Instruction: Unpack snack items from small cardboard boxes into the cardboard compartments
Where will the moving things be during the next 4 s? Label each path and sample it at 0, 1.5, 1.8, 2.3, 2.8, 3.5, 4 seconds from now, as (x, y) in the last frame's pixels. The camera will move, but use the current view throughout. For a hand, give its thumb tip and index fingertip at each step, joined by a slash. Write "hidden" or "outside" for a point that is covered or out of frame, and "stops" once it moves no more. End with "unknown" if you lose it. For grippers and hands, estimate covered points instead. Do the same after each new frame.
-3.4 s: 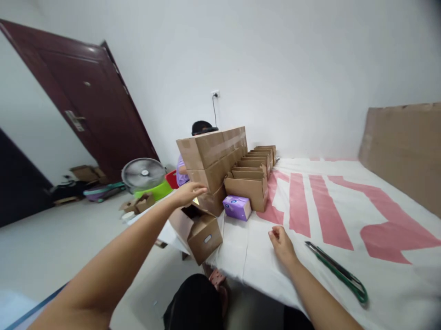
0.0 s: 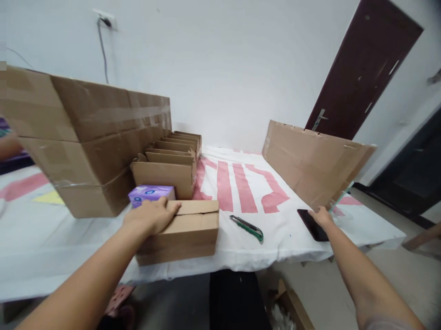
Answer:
small taped cardboard box: (179, 231) (160, 240) (143, 245) (143, 248) (144, 249) (142, 252) (140, 250)
green utility knife: (247, 228) hidden (246, 228) (192, 194) (187, 195) (167, 204) (224, 195)
left hand: (179, 200)/(166, 203) (140, 227)/(153, 210) stops
right hand: (308, 209)/(316, 207) (216, 232)/(209, 214) (239, 230)/(241, 220) (199, 193)/(185, 188) (183, 199)/(168, 202) (173, 202)/(157, 201) (219, 195)/(206, 202)

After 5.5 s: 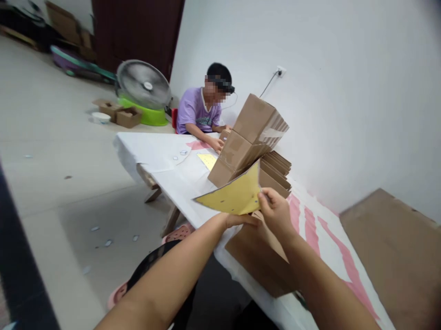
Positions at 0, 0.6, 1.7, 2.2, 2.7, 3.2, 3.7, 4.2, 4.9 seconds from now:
small taped cardboard box: (258, 258) (272, 248) (272, 250) (271, 251) (269, 251) (271, 249) (273, 250) (268, 254) (277, 255)
green utility knife: (302, 300) (302, 300) (320, 295) (339, 305) (339, 305) (339, 305) (335, 297) (318, 283) (329, 296)
yellow sticker sheet: (236, 194) (336, 274) (343, 271) stops
left hand: (263, 217)/(266, 208) (265, 223)/(265, 213) (265, 220)/(266, 203) (266, 219)/(267, 205) (263, 222)/(265, 209) (266, 219)/(266, 204) (257, 196)/(251, 203) (269, 214)/(269, 234) (276, 235)/(271, 229)
right hand: (259, 196)/(254, 196) (345, 286)/(342, 282) (327, 304)/(320, 289) (303, 236)/(300, 228) (287, 212)/(286, 217) outside (325, 295)/(321, 281) (305, 278)/(304, 277) (308, 301)/(317, 287)

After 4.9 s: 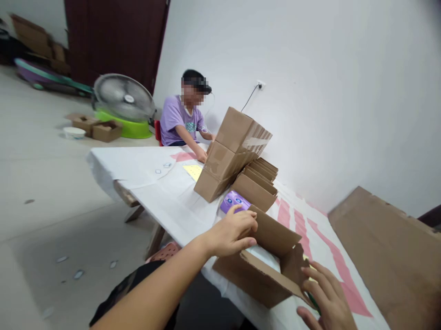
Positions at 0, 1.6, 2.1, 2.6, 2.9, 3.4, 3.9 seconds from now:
small taped cardboard box: (262, 263) (271, 267) (265, 265) (267, 264) (268, 262) (269, 260) (257, 247)
green utility knife: (312, 299) hidden hidden (321, 310) stops
pink and teal wipes pack: (265, 258) hidden (251, 245) (268, 247) (273, 243) (277, 247) (294, 242)
left hand: (258, 243)/(255, 237) (273, 296)/(265, 254) (268, 280)/(265, 269) (265, 275)/(265, 268) (267, 271)/(266, 263) (262, 261)/(259, 261) (249, 260)/(249, 258)
right hand: (296, 308)/(304, 291) (260, 264)/(253, 250) (260, 262)/(250, 253) (276, 266)/(269, 234) (279, 261)/(276, 232) (279, 253)/(280, 228) (304, 242)/(303, 220)

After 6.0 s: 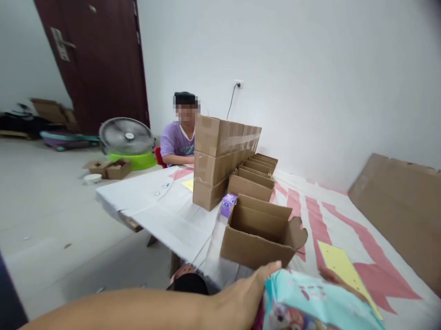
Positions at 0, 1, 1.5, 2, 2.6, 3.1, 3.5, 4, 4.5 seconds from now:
small taped cardboard box: (260, 236) (232, 215) (245, 208) (249, 200) (254, 196) stops
small taped cardboard box: hidden (170, 195) (170, 195) (170, 195) (170, 195) (170, 195) (170, 195) (206, 223) (298, 290)
pink and teal wipes pack: (314, 304) (243, 272) (245, 268) (250, 264) (258, 242) (259, 232) (253, 225) stops
left hand: outside/(277, 264) (216, 234)/(204, 210) (232, 217)/(222, 201) (233, 208)/(225, 201) (245, 237)/(240, 216) (252, 244)/(263, 224) (205, 194)/(200, 186) (201, 203)/(195, 192) (249, 254)/(238, 230)

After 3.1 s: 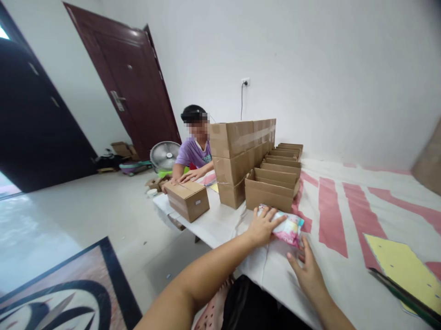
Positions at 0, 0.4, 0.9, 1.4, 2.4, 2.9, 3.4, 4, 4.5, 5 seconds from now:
small taped cardboard box: (188, 200) (188, 200) (212, 215) (250, 256) (272, 257) (274, 251) (269, 244) (269, 244) (267, 241) (265, 236)
pink and teal wipes pack: (284, 225) (276, 219) (276, 219) (276, 219) (276, 219) (276, 219) (276, 219) (264, 211) (264, 209) (269, 202)
left hand: (279, 238)/(288, 217) (226, 194)/(222, 186) (224, 202)/(219, 192) (271, 247)/(260, 225) (288, 244)/(281, 233) (260, 218)/(264, 218) (256, 207)/(256, 207) (244, 220)/(250, 208) (249, 213)/(255, 203) (256, 205)/(262, 194)
right hand: (289, 251)/(302, 234) (286, 258)/(291, 240) (286, 260)/(288, 243) (292, 254)/(295, 238) (290, 284)/(302, 254) (281, 278)/(269, 241) (285, 278)/(271, 244) (282, 279)/(269, 245) (273, 274)/(271, 244) (281, 259)/(271, 249)

